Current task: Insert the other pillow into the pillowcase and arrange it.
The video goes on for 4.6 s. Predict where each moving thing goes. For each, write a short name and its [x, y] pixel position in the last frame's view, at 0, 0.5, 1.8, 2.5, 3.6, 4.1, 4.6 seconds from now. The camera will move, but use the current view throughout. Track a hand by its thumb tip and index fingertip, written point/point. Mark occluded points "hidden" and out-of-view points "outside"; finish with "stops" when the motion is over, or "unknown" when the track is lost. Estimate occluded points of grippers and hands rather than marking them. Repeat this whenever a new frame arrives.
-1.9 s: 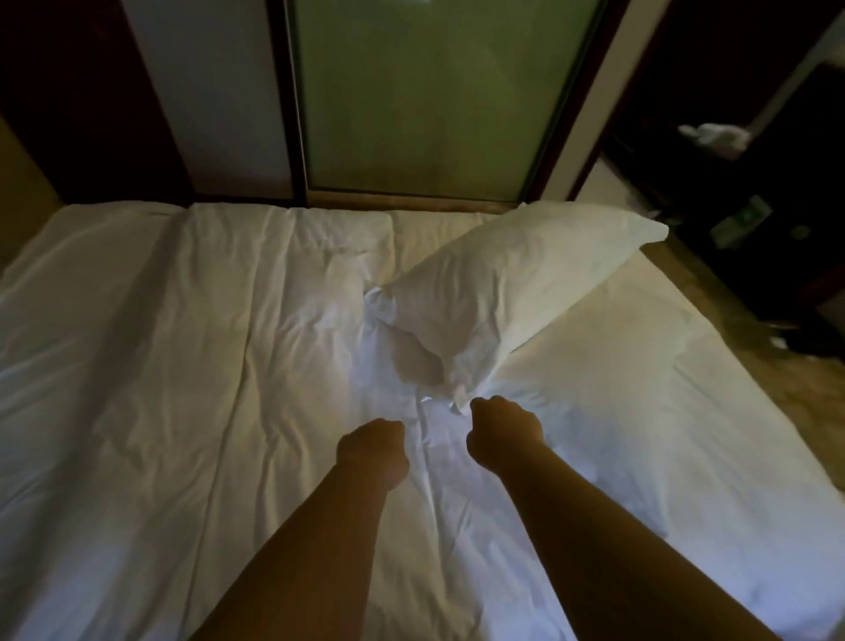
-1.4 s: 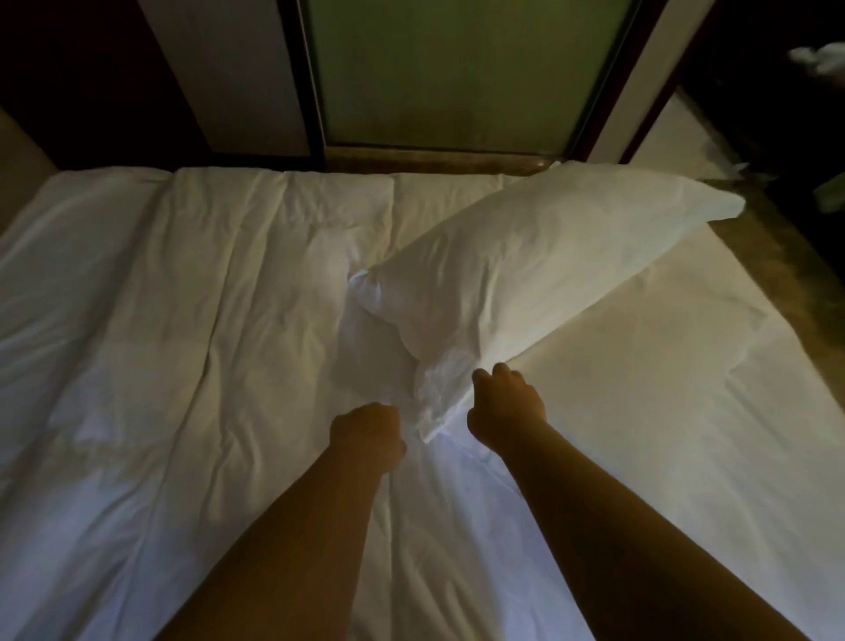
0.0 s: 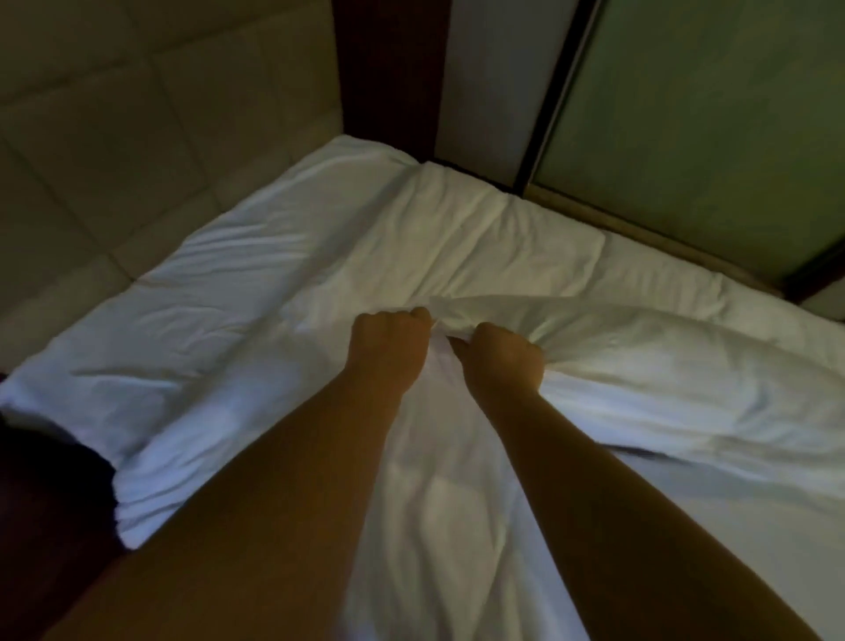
white pillow: [673, 383] [357, 391] [350, 396] [327, 403] [266, 257] [265, 183] [268, 92]
left hand: [403, 352]/[406, 340] [76, 325]/[90, 317] [237, 336]/[235, 338] [213, 342]/[224, 338] outside outside outside
right hand: [452, 330]/[474, 352] [117, 338]/[147, 358] [222, 321]/[229, 319] [215, 327]/[231, 320] outside outside outside

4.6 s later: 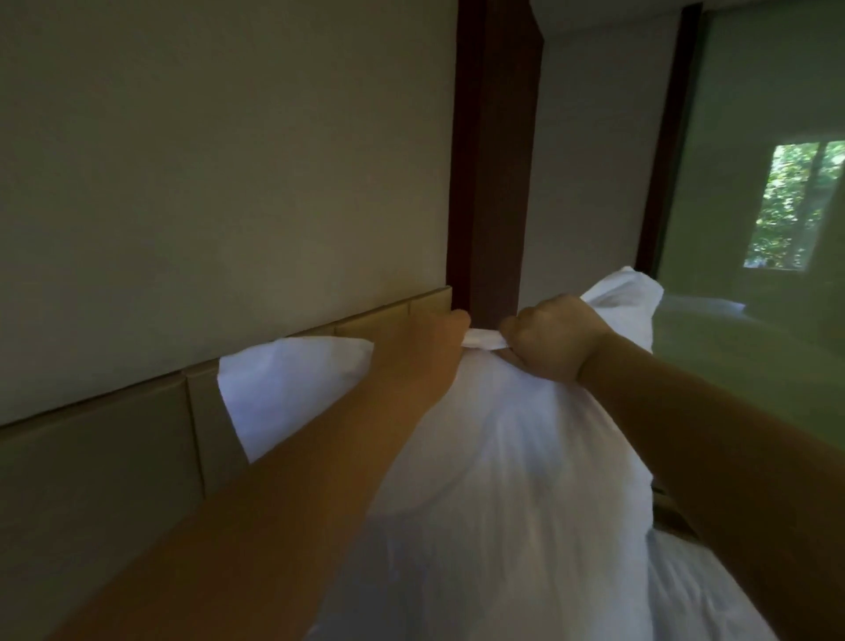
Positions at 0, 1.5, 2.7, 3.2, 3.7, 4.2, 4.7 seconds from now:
white pillow: [495, 522] [513, 445] [448, 442] [446, 443] [444, 451] [437, 452] [437, 452]
left hand: [456, 334]/[456, 334] [487, 359]/[482, 363] [421, 385]/[425, 370] [374, 402]/[371, 378] [361, 397]/[356, 392] [409, 474]/[402, 457] [453, 628]/[443, 626]
right hand: [489, 333]/[516, 327] [497, 360]/[496, 358] [452, 383]/[449, 367] [428, 424]/[423, 416] [416, 420]/[405, 406] [448, 491]/[438, 477] [490, 620]/[491, 611]

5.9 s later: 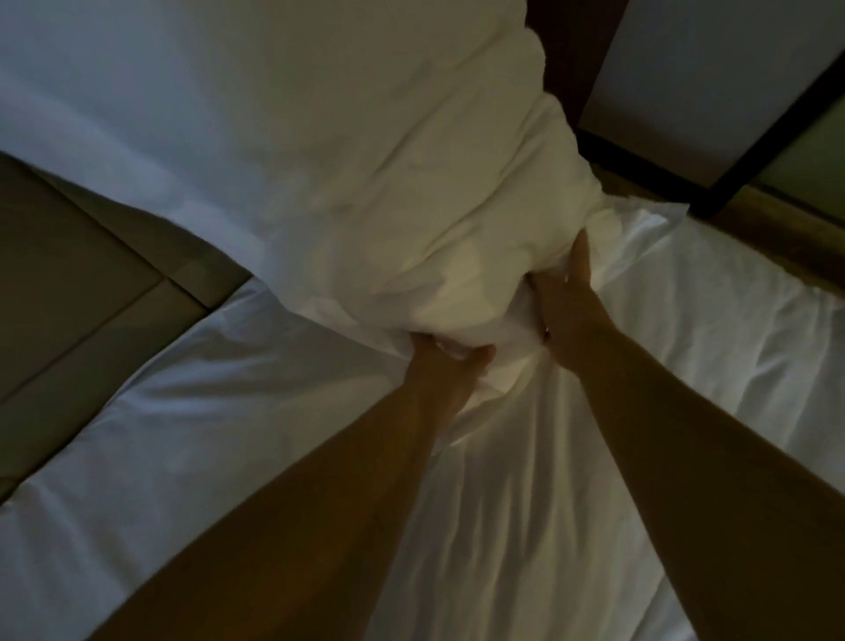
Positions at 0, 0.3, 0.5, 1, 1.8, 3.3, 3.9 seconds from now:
white pillow: [363, 112] [322, 84] [259, 27] outside outside [442, 108] [421, 131]
left hand: [509, 346]/[443, 325] [464, 392]/[428, 353] [419, 369]/[402, 348] [259, 285]/[250, 253] unknown
right hand: [527, 249]/[580, 221] [516, 277]/[550, 247] [520, 298]/[543, 275] [384, 197]/[395, 156] unknown

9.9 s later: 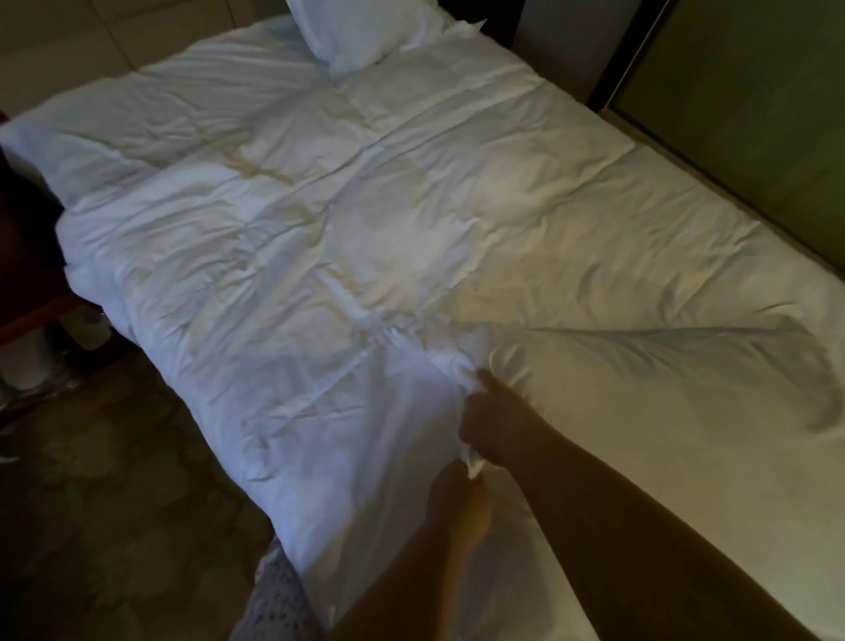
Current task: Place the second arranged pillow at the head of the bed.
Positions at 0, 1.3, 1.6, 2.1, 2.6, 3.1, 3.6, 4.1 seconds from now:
white pillow: [667, 476] [516, 212] [314, 163] [291, 244] [246, 147] outside outside outside

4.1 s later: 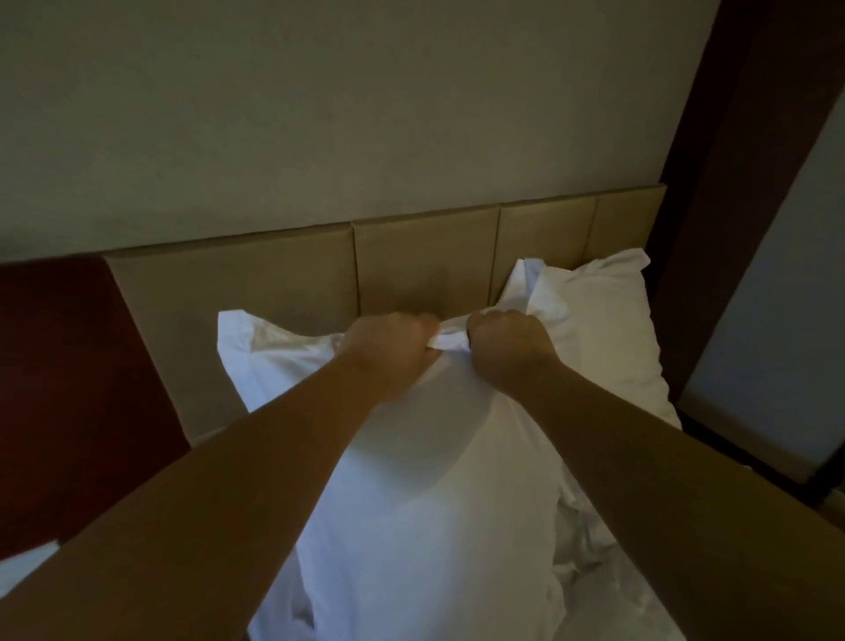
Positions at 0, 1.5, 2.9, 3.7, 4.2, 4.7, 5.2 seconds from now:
white pillow: [429, 515] [408, 451] [400, 485] [404, 486] [406, 493] [405, 483] [401, 443]
left hand: [443, 334]/[427, 331] [364, 290]/[358, 301] [303, 371]/[299, 362] outside outside outside [439, 636]/[431, 626]
right hand: [470, 328]/[476, 326] [440, 297]/[437, 288] [327, 333]/[329, 333] outside [484, 591]/[504, 579] [498, 610]/[514, 579] [484, 542]/[487, 519]

